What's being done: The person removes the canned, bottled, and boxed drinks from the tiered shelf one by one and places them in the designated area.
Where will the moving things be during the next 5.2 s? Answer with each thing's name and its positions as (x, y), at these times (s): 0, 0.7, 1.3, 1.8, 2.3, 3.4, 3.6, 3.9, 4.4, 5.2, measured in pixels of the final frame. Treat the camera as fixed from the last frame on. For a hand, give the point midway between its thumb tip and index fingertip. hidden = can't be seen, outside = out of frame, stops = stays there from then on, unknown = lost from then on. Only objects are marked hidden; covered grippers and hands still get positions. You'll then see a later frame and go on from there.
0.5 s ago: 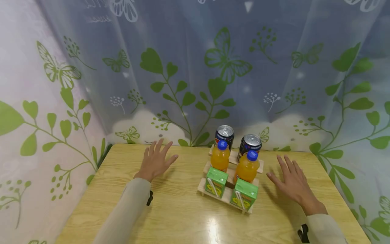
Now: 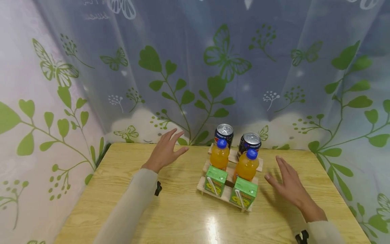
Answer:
dark Pepsi can: (224, 135) (224, 135) (224, 135) (224, 135) (224, 135) (225, 134) (224, 135) (223, 135) (220, 134) (200, 133)
left hand: (186, 140) (200, 133) (208, 129) (214, 128) (219, 128) (225, 130) (225, 130) (224, 130) (221, 129) (201, 124)
right hand: (268, 163) (264, 171) (259, 178) (254, 186) (249, 192) (245, 197) stops

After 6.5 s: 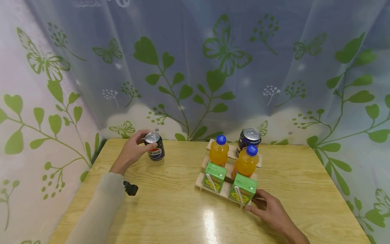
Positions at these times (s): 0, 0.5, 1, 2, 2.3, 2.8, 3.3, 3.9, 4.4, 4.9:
dark Pepsi can: (154, 147) (147, 153) (144, 156) stops
left hand: (157, 136) (149, 143) (145, 147) (144, 145) (145, 141) (153, 132) (168, 126) (188, 121) (204, 118) (222, 119)

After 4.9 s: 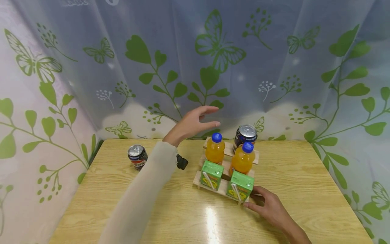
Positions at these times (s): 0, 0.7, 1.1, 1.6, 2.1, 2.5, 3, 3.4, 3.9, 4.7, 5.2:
dark Pepsi can: (245, 138) (245, 138) (245, 138) (245, 138) (246, 138) (245, 137) (245, 137) (244, 136) (234, 131) (200, 128) (183, 135)
left hand: (218, 117) (233, 118) (240, 121) (245, 127) (248, 131) (248, 132) (249, 133) (248, 131) (237, 123) (203, 120) (187, 127)

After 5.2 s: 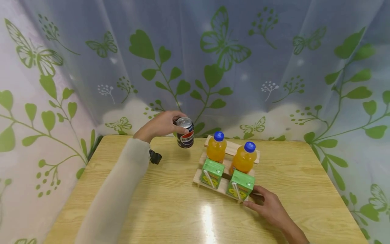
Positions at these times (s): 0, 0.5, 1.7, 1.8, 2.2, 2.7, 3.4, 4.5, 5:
dark Pepsi can: (185, 133) (175, 141) (167, 152) stops
left hand: (188, 125) (178, 132) (170, 143) (170, 143) (169, 144) (172, 140) (188, 133) (215, 141) (218, 142)

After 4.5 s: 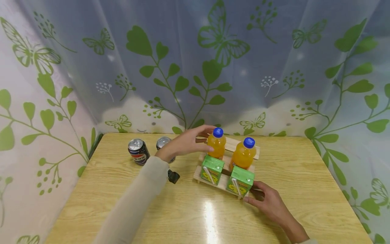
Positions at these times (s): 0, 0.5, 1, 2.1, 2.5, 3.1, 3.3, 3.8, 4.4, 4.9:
orange drink bottle with blue cap: (216, 144) (216, 144) (215, 143) (193, 134) (179, 135) (159, 142) (153, 144) (136, 152) (120, 163) (112, 167)
left hand: (215, 138) (217, 139) (216, 138) (194, 127) (181, 128) (162, 135) (154, 137) (137, 145) (121, 156) (112, 159)

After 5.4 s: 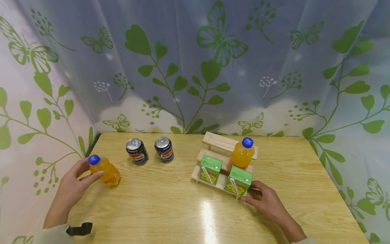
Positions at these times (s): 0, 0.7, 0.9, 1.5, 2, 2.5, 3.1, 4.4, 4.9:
left hand: (105, 161) (106, 164) (106, 162) (110, 150) (129, 144) (154, 140) (186, 139) (228, 144) (243, 147)

